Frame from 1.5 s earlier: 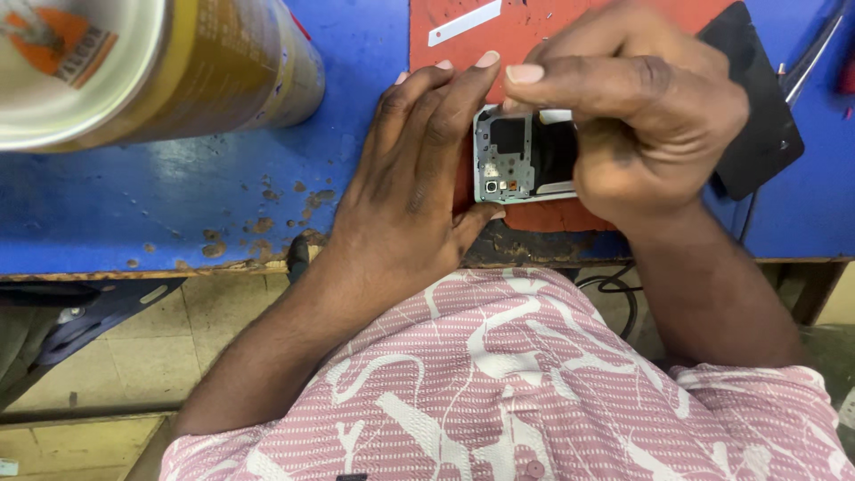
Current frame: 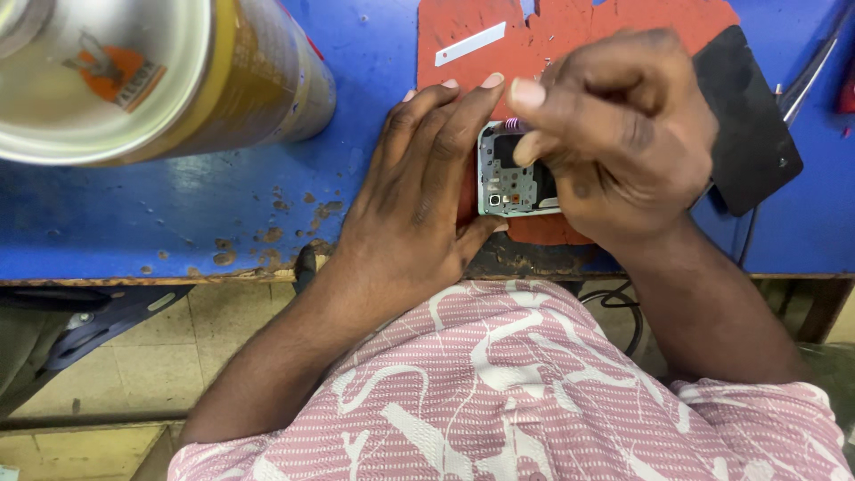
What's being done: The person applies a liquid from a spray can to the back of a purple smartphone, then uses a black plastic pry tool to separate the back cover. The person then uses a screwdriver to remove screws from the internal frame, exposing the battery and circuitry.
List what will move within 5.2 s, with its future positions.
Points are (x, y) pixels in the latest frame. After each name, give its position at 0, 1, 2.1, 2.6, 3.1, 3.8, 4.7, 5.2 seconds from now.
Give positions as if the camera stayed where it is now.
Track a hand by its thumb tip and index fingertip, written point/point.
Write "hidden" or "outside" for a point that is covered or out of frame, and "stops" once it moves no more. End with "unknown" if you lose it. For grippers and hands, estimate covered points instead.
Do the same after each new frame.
purple precision screwdriver: (513, 124) (534, 128) hidden (509, 134) (507, 140) (554, 131) hidden hidden
left hand: (503, 231)/(491, 87) (505, 229)/(492, 85) (502, 226)/(489, 83) (502, 226)/(488, 89) (502, 223)/(490, 83) (492, 199)/(480, 117) (494, 221)/(501, 99) (491, 218)/(498, 97)
right hand: (529, 118)/(528, 88) (519, 116)/(542, 79) (537, 127)/(507, 128) (550, 118)/(514, 111) (551, 123)/(514, 115) (563, 114)/(592, 80) (511, 157)/(518, 145) (549, 151)/(521, 144)

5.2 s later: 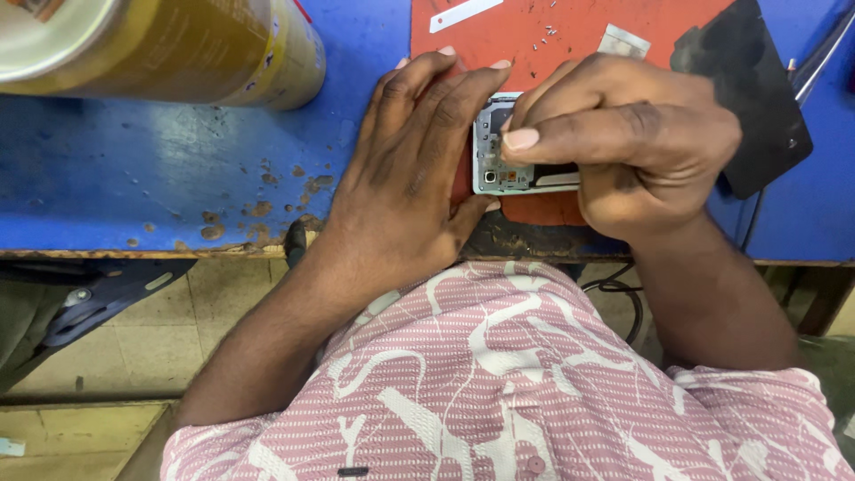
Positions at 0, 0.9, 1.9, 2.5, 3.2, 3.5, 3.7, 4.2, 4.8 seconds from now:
purple precision screwdriver: hidden hidden (549, 146) (539, 146) (507, 163) (502, 158) stops
left hand: (490, 204)/(496, 74) (491, 207)/(494, 76) (497, 188)/(492, 110) (472, 149)/(459, 146) (444, 158)/(459, 144) (444, 155)/(462, 143) (459, 157)/(465, 146) (468, 164)/(463, 158) (463, 162)/(460, 157)
right hand: (550, 132)/(520, 124) (572, 141)/(522, 124) (566, 125)/(589, 105) (543, 131)/(572, 101) (507, 173)/(496, 168) (546, 164)/(513, 166) (546, 170)/(517, 147) (559, 153)/(525, 137) (558, 143)/(522, 144)

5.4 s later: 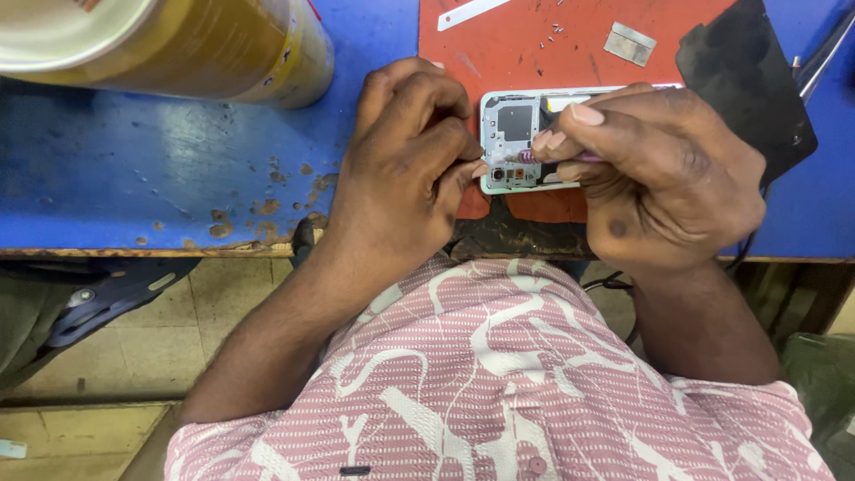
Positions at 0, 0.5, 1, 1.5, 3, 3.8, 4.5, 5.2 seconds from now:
purple precision screwdriver: (545, 156) (531, 163) (512, 163) (524, 168) (550, 174) (510, 187) hidden hidden
right hand: (558, 134)/(575, 118) (554, 144)/(569, 129) (545, 175)/(527, 174) (571, 183)/(550, 173) (568, 158)/(602, 136) (514, 191)/(519, 174) (545, 204)/(511, 189) (504, 204)/(493, 196)

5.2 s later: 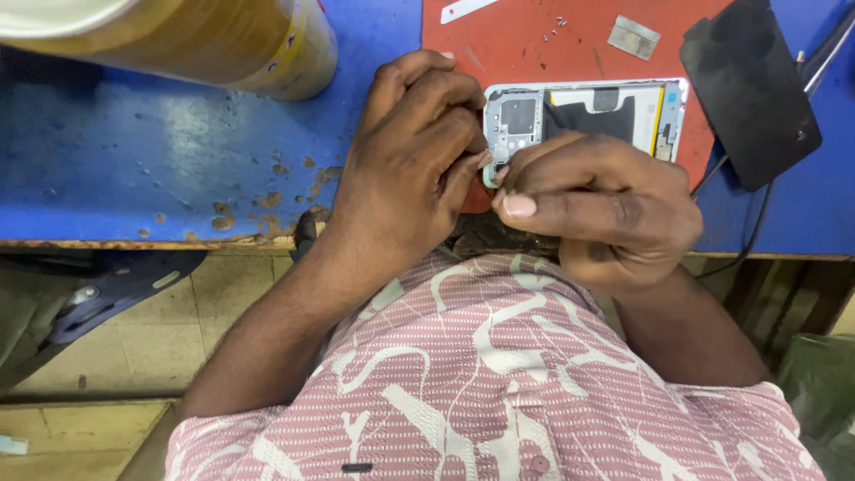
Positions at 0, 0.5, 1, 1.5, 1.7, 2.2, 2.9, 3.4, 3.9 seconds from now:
purple precision screwdriver: hidden (518, 183) (556, 181) (538, 192) (537, 190) (532, 185) (527, 177) (543, 182) (560, 170)
left hand: (482, 162)/(470, 149) (486, 155)/(470, 150) (492, 164)/(473, 158) (488, 163)/(471, 157) (486, 164)/(474, 155) (488, 165)/(478, 150) (486, 169)/(475, 157) (488, 168)/(479, 159) (498, 180)/(484, 168)
right hand: (513, 196)/(505, 185) (554, 178)/(547, 170) (571, 166)/(601, 145) (524, 197)/(535, 193) (535, 196)/(525, 196) (553, 190)/(550, 174) (558, 181)/(551, 171) (580, 174)/(583, 165) (566, 162)/(612, 141)

